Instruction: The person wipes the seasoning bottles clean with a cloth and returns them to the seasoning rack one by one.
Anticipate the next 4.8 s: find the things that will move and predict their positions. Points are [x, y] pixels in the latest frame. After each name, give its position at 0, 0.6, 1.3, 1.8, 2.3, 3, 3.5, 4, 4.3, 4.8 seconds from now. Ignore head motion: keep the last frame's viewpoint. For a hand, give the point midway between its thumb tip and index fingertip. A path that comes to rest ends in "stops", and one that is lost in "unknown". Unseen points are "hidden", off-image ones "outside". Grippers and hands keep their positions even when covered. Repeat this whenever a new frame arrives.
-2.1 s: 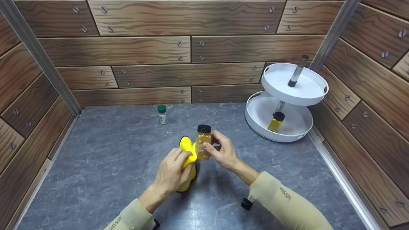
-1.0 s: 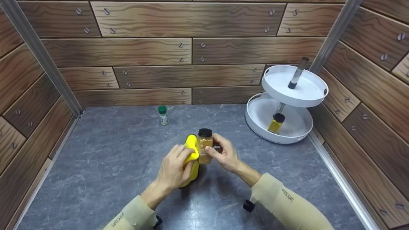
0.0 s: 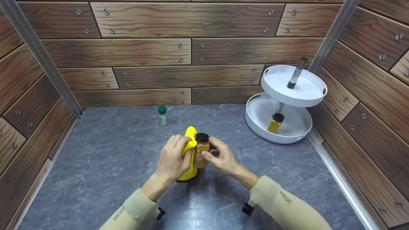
yellow cloth with black trim: [190, 153] [193, 161] [188, 165] [179, 161] [179, 161] [180, 161] stops
black-capped bottle of orange-brown seasoning: [202, 151] [205, 143] [209, 139] [211, 146] [210, 154] stops
left hand: [198, 147] [202, 161] [190, 156] [180, 151] [179, 151] [180, 151] [180, 151] [183, 151] stops
right hand: [206, 150] [211, 144] [215, 140] [217, 148] [217, 158] stops

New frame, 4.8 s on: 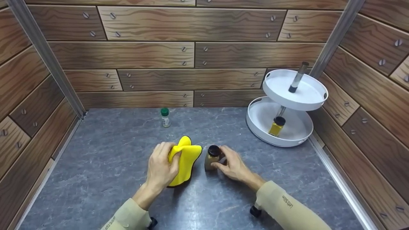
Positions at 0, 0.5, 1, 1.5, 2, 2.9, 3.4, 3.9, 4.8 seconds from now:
yellow cloth with black trim: [185, 161] [188, 155] [193, 155] [196, 155] [197, 164] [196, 160] [197, 163] [195, 157] [197, 166]
black-capped bottle of orange-brown seasoning: [212, 158] [209, 154] [204, 154] [209, 148] [207, 150] [209, 146] [207, 150] [205, 154] [211, 143]
left hand: [186, 150] [189, 146] [201, 148] [204, 158] [204, 153] [204, 160] [204, 154] [203, 150] [203, 161]
right hand: [218, 159] [214, 155] [209, 155] [214, 148] [213, 151] [214, 148] [212, 150] [210, 153] [217, 144]

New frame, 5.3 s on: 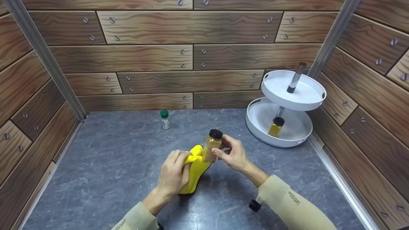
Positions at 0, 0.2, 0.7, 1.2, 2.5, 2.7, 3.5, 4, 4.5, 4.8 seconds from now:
yellow cloth with black trim: [195, 169] [193, 168] [190, 166] [188, 164] [171, 157] [172, 156] [176, 157] [182, 158] [189, 159] [193, 160]
black-capped bottle of orange-brown seasoning: [213, 146] [215, 147] [216, 149] [216, 153] [217, 158] [217, 158] [216, 160] [213, 159] [208, 155] [206, 152]
left hand: [199, 159] [197, 158] [193, 155] [190, 153] [173, 144] [173, 144] [178, 145] [184, 146] [192, 147] [197, 147]
right hand: [219, 147] [220, 148] [222, 151] [223, 156] [224, 163] [223, 162] [222, 162] [219, 160] [214, 156] [211, 154]

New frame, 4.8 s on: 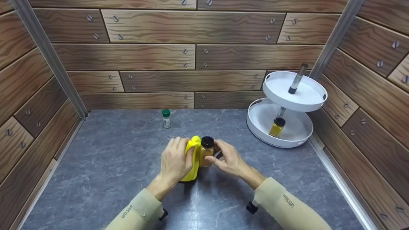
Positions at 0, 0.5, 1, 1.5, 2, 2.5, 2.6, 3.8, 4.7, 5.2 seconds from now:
black-capped bottle of orange-brown seasoning: [207, 151] [209, 146] [210, 144] [207, 151] [210, 144] [208, 146] [207, 149] [208, 144] [215, 150] [217, 157]
left hand: [199, 146] [204, 154] [205, 156] [205, 146] [205, 154] [204, 155] [203, 153] [201, 159] [191, 151] [190, 150]
right hand: [213, 153] [214, 149] [214, 146] [211, 152] [215, 145] [213, 147] [211, 151] [213, 145] [222, 153] [224, 161]

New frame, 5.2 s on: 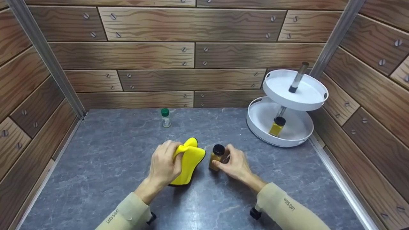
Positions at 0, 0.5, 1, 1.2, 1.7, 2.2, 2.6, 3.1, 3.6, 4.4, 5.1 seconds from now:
yellow cloth with black trim: [189, 162] [187, 160] [184, 158] [183, 158] [182, 158] [184, 157] [191, 156] [194, 150] [196, 155] [196, 155] [199, 164]
black-capped bottle of orange-brown seasoning: [217, 157] [217, 160] [217, 160] [217, 160] [216, 163] [214, 158] [205, 154] [206, 147] [208, 142] [205, 153] [211, 140]
left hand: [190, 150] [189, 149] [186, 146] [184, 145] [184, 146] [187, 145] [194, 145] [202, 152] [202, 159] [202, 147] [206, 157]
right hand: [224, 160] [224, 164] [222, 163] [222, 163] [223, 164] [220, 160] [212, 157] [212, 150] [214, 145] [211, 154] [218, 142]

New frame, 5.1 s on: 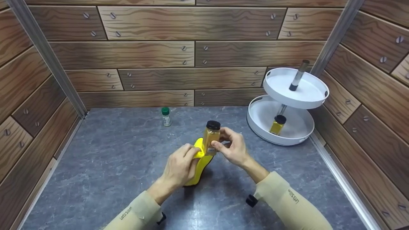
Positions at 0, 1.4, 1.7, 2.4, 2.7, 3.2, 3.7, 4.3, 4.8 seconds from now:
yellow cloth with black trim: [199, 162] [199, 158] [199, 160] [196, 168] [194, 167] [191, 166] [182, 164] [166, 164] [158, 165]
black-capped bottle of orange-brown seasoning: [211, 138] [211, 143] [211, 142] [217, 145] [219, 147] [221, 148] [224, 150] [227, 151] [232, 152]
left hand: [207, 155] [207, 155] [208, 160] [199, 155] [196, 154] [194, 152] [183, 149] [164, 147] [150, 152]
right hand: [218, 141] [217, 145] [218, 145] [224, 148] [225, 150] [227, 152] [230, 153] [234, 155] [237, 155]

